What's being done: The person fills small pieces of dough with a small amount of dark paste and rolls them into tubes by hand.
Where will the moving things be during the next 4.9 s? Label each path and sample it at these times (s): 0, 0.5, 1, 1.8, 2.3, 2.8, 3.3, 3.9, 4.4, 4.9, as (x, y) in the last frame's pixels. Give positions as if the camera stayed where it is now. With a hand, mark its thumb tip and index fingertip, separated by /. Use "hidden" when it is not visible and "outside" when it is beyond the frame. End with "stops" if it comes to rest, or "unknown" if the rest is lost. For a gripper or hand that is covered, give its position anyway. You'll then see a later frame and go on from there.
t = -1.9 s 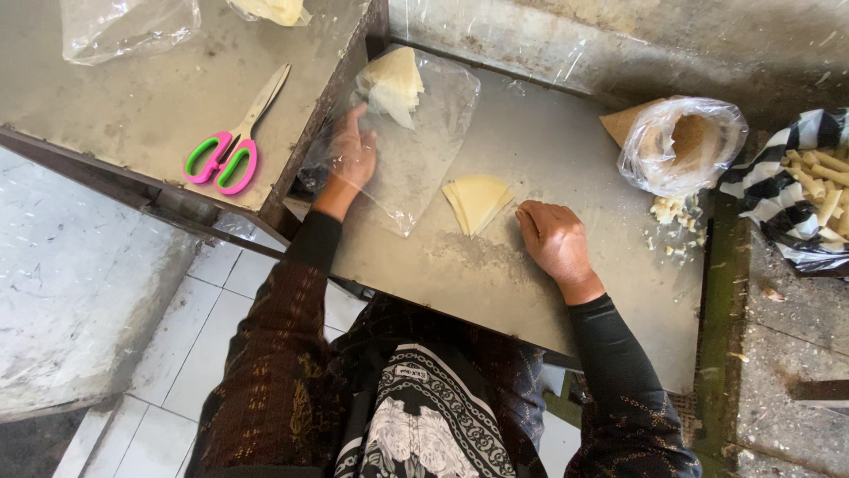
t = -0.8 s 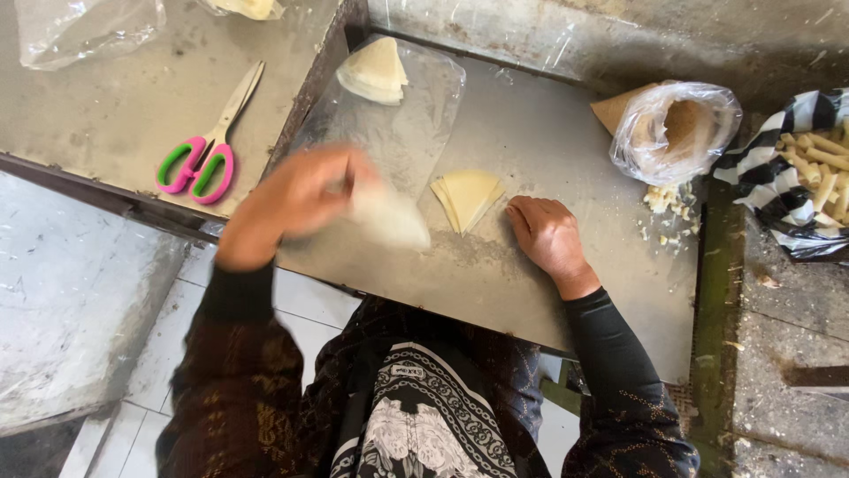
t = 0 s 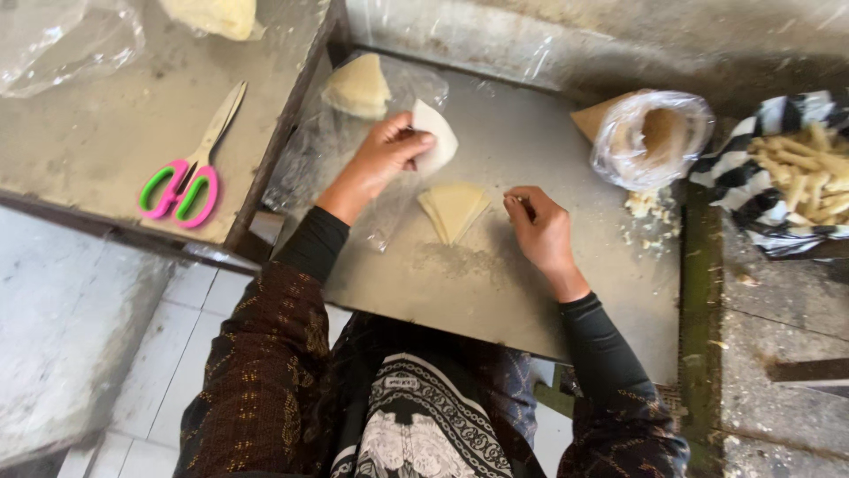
thin triangular dough wrapper: (434, 137) (467, 142) (503, 142) (476, 91) (472, 95) (478, 98) stops
small stack of triangular dough wrappers: (452, 210) (452, 210) (459, 209) (459, 204) (456, 183) (446, 132) (452, 130) (433, 116) (428, 97) (440, 120)
left hand: (429, 139)/(431, 128) (462, 139)/(467, 155) (459, 191)/(444, 171) (458, 208)/(446, 192) (460, 187)/(453, 164) (444, 140)/(442, 133) (429, 126)/(447, 128) (395, 105)/(444, 122) (431, 128)/(436, 111) (441, 144)/(449, 129)
right hand: (509, 202)/(509, 197) (461, 166)/(476, 131) (519, 141)/(511, 138) (480, 113)/(476, 108) (476, 118)/(474, 111) (502, 110)/(493, 105) (471, 131)/(464, 125) (447, 141)/(445, 131) (452, 140)/(440, 122) (467, 129)/(464, 112)

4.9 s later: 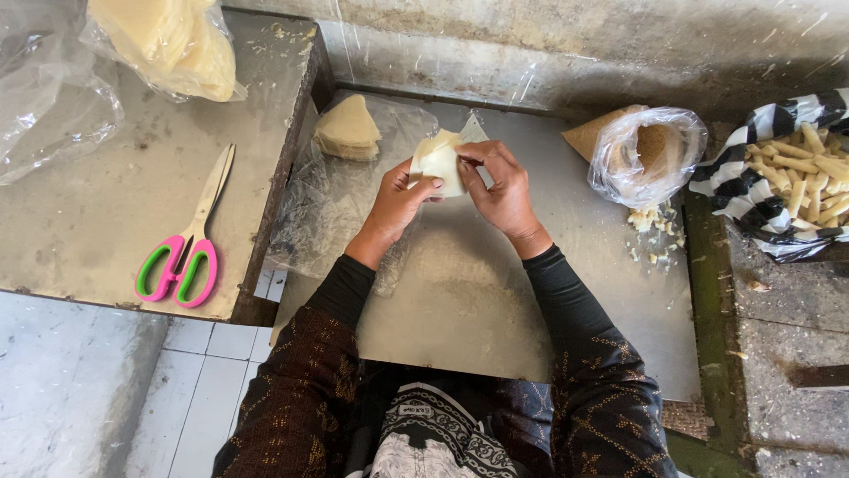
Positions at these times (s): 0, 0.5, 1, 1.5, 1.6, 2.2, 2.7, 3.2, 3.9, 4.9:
small stack of triangular dough wrappers: (438, 165) (447, 186) (439, 180) (454, 195) (453, 196) (447, 186) (441, 184) (442, 185) (452, 189) (443, 181)
left hand: (438, 181)/(445, 164) (440, 192)/(452, 177) (443, 188)/(448, 172) (450, 205)/(455, 191) (450, 203)/(456, 187) (442, 181)/(450, 175) (438, 177)/(447, 178) (437, 176)/(449, 176) (439, 177)/(454, 187) (436, 168)/(447, 173)
right hand: (464, 166)/(459, 151) (461, 168)/(461, 164) (458, 181)/(461, 173) (478, 161)/(470, 159) (481, 161)/(472, 160) (470, 173)/(471, 164) (465, 177)/(463, 168) (457, 172)/(456, 172) (453, 179)/(467, 177) (522, 138)/(521, 137)

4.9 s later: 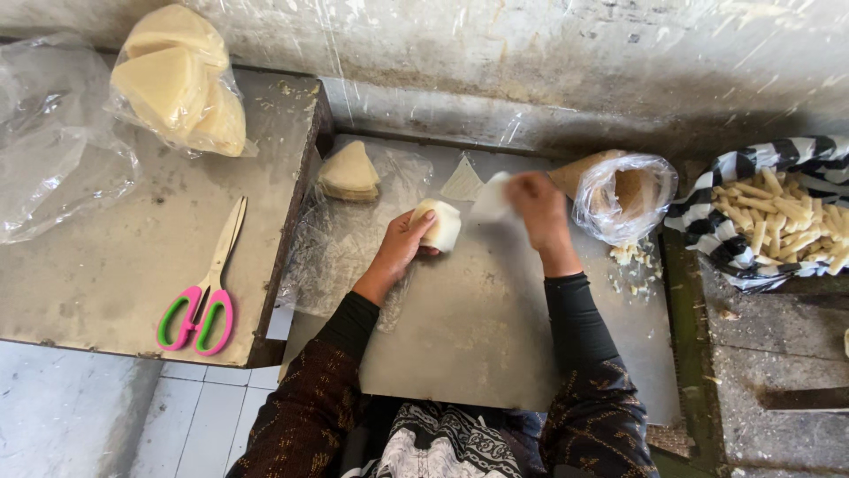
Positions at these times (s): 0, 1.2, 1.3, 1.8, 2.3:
small stack of triangular dough wrappers: (438, 224) (422, 211) stops
thin triangular dough wrapper: (492, 199) (517, 153) (484, 159) (458, 175) (460, 176)
left hand: (431, 213)/(441, 216) (418, 205)/(427, 208) stops
right hand: (508, 185)/(508, 184) (522, 153)/(521, 152) (488, 166)/(489, 165) (462, 198)/(456, 186) (457, 202)/(450, 192)

